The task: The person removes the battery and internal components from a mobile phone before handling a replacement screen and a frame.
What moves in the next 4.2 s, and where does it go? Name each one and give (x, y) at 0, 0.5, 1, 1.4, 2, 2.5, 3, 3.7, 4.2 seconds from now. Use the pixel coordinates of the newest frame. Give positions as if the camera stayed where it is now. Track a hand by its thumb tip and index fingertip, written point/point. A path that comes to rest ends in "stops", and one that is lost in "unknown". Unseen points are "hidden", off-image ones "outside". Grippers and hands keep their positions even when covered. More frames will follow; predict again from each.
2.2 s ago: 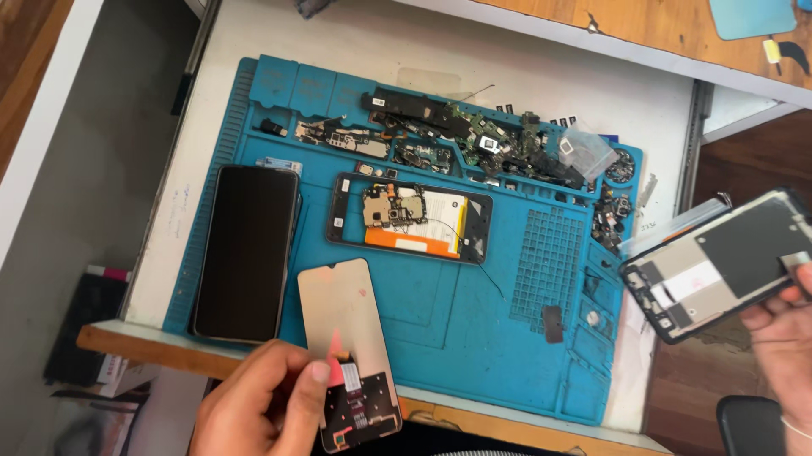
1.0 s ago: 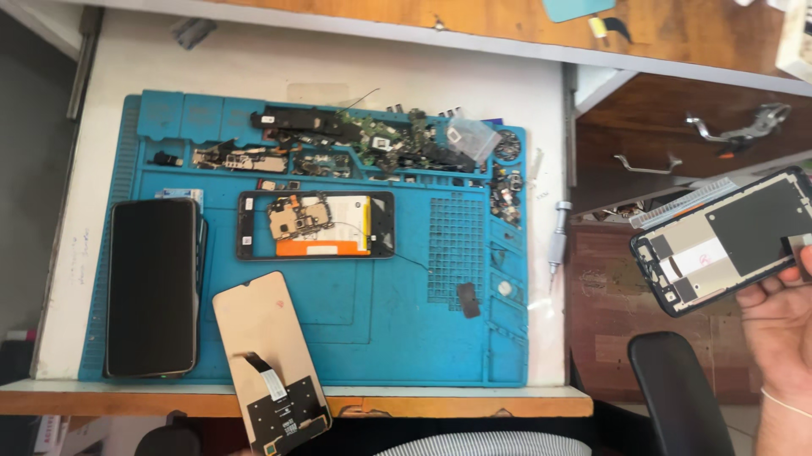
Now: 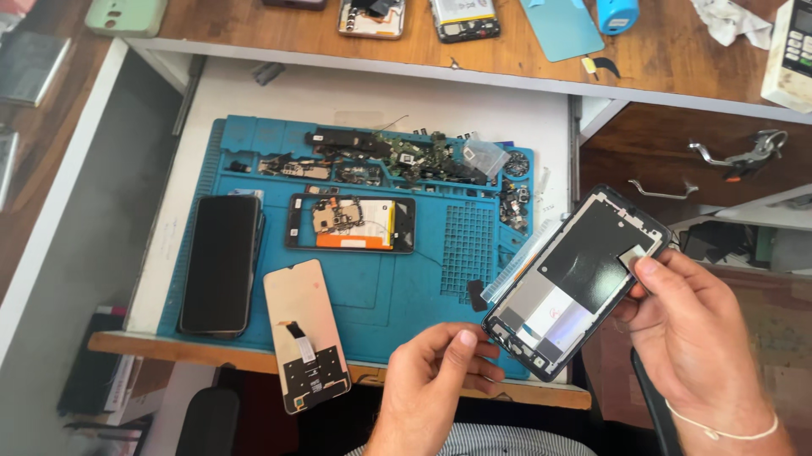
black and silver phone frame: (577, 281) (576, 287) (572, 298) (570, 302) (573, 304) (564, 321) (557, 338) (583, 286) (585, 293)
left hand: (464, 328)/(483, 337) (472, 316)/(488, 345) (495, 349)/(497, 355) (481, 346)/(491, 361) (478, 334)/(489, 357) (479, 337)/(488, 352) (478, 338)/(491, 356) (481, 335)/(495, 360) (464, 342)/(484, 358)
right hand: (651, 263)/(635, 264) (645, 280)/(627, 276) (630, 309)/(625, 283) (621, 319)/(621, 293) (624, 326)/(628, 293) (608, 350)/(623, 329) (595, 376)/(610, 360) (647, 291)/(634, 281) (656, 285)/(638, 284)

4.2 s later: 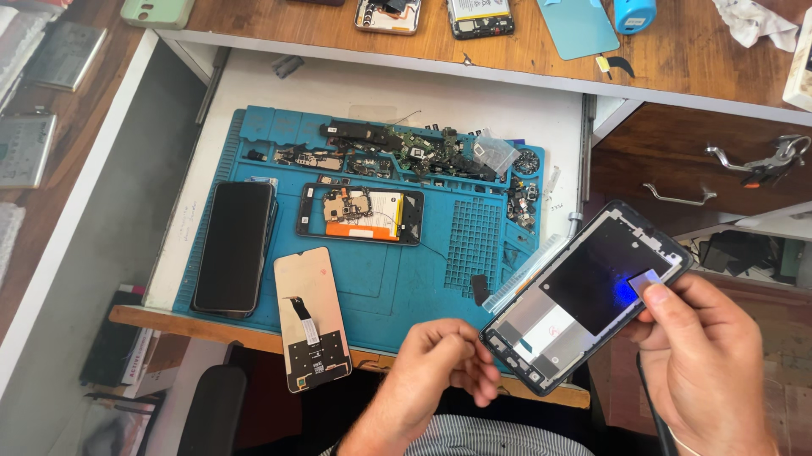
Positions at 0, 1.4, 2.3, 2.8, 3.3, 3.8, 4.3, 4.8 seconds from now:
black and silver phone frame: (586, 296) (574, 312) (584, 295) (585, 292) (572, 306) (595, 295) (601, 294) (599, 303)
left hand: (465, 342)/(485, 359) (479, 323)/(483, 336) (461, 346)/(455, 375) (463, 307)/(473, 347) (490, 335)/(474, 348) (478, 331)/(489, 355) (482, 338)/(492, 358) (499, 325)/(496, 345)
right hand: (658, 290)/(640, 288) (611, 345)/(627, 327) (655, 286)/(638, 284) (653, 294)/(637, 280) (618, 312)/(616, 296) (663, 289)/(646, 281) (666, 298)/(653, 283) (649, 329)/(662, 305)

